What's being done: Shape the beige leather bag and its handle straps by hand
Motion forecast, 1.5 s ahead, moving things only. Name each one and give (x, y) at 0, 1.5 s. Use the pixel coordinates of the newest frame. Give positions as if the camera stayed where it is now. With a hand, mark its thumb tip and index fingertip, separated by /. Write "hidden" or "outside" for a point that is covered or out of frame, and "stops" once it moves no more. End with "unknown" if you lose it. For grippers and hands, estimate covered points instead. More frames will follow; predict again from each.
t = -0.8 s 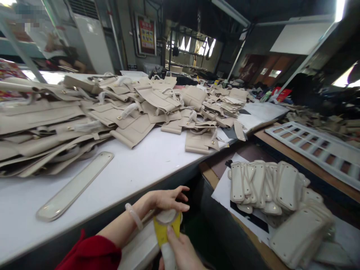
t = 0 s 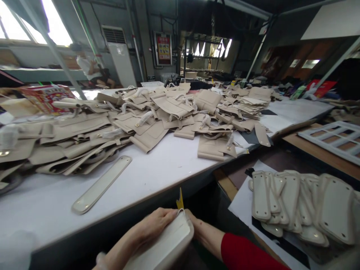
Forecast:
beige leather handbag: (163, 245) (153, 252)
left hand: (180, 212)/(182, 225) (177, 216)/(180, 200)

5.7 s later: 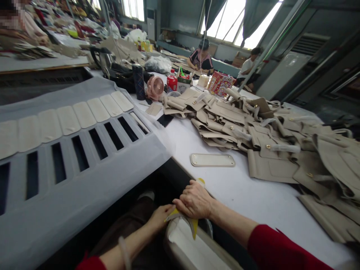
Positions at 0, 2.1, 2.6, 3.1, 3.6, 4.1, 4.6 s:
beige leather handbag: (197, 249) (211, 264) (211, 264) (211, 264) (215, 267) outside outside
yellow notched scraper tool: (190, 214) outside (166, 262) (169, 259) (170, 260) (181, 258) outside
right hand: (175, 202)/(186, 206) (160, 265)/(141, 259) (167, 247)/(152, 244) (173, 248)/(152, 244) (175, 250)/(152, 245) (181, 249)/(159, 249) outside

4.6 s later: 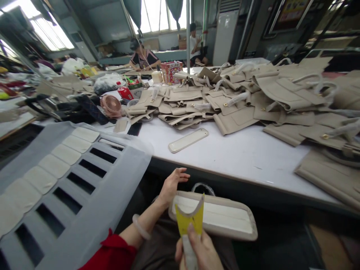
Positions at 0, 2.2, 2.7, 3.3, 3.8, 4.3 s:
yellow notched scraper tool: (189, 227) (259, 164) stops
beige studded base panel: hidden hidden (340, 245) (210, 215) (210, 211) (209, 211)

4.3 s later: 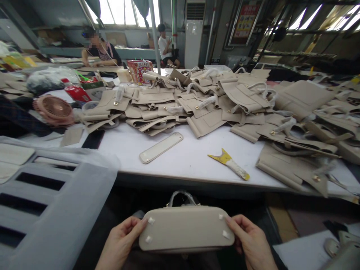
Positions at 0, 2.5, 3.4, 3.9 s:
beige leather handbag: (184, 206) (186, 231) (187, 230) (182, 231)
left hand: (147, 219)/(142, 233) (148, 219)/(139, 235) (148, 219)/(141, 229) (146, 233)/(169, 221)

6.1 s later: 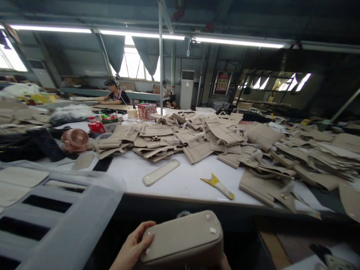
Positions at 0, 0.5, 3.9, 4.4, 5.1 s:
beige leather handbag: (184, 251) (186, 251) outside outside outside
beige studded base panel: (180, 236) (179, 234) outside outside outside
right hand: (214, 252)/(209, 245) (215, 244)/(213, 240) outside outside outside/(66, 268)

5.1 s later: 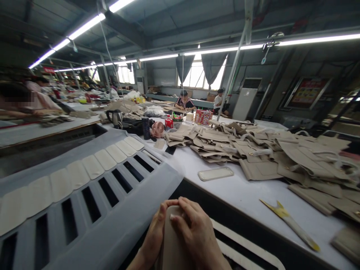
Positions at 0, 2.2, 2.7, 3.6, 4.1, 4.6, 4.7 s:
beige leather handbag: (173, 246) (173, 232) (171, 242) (169, 242) (168, 252) (169, 259) (172, 252)
beige studded base panel: (175, 240) hidden (174, 237) (170, 238) (162, 258) outside (176, 263)
left hand: (164, 204)/(178, 204) (164, 201)/(178, 202) (172, 206)/(175, 203) (174, 205)/(171, 204) (142, 221)/(139, 216) unknown

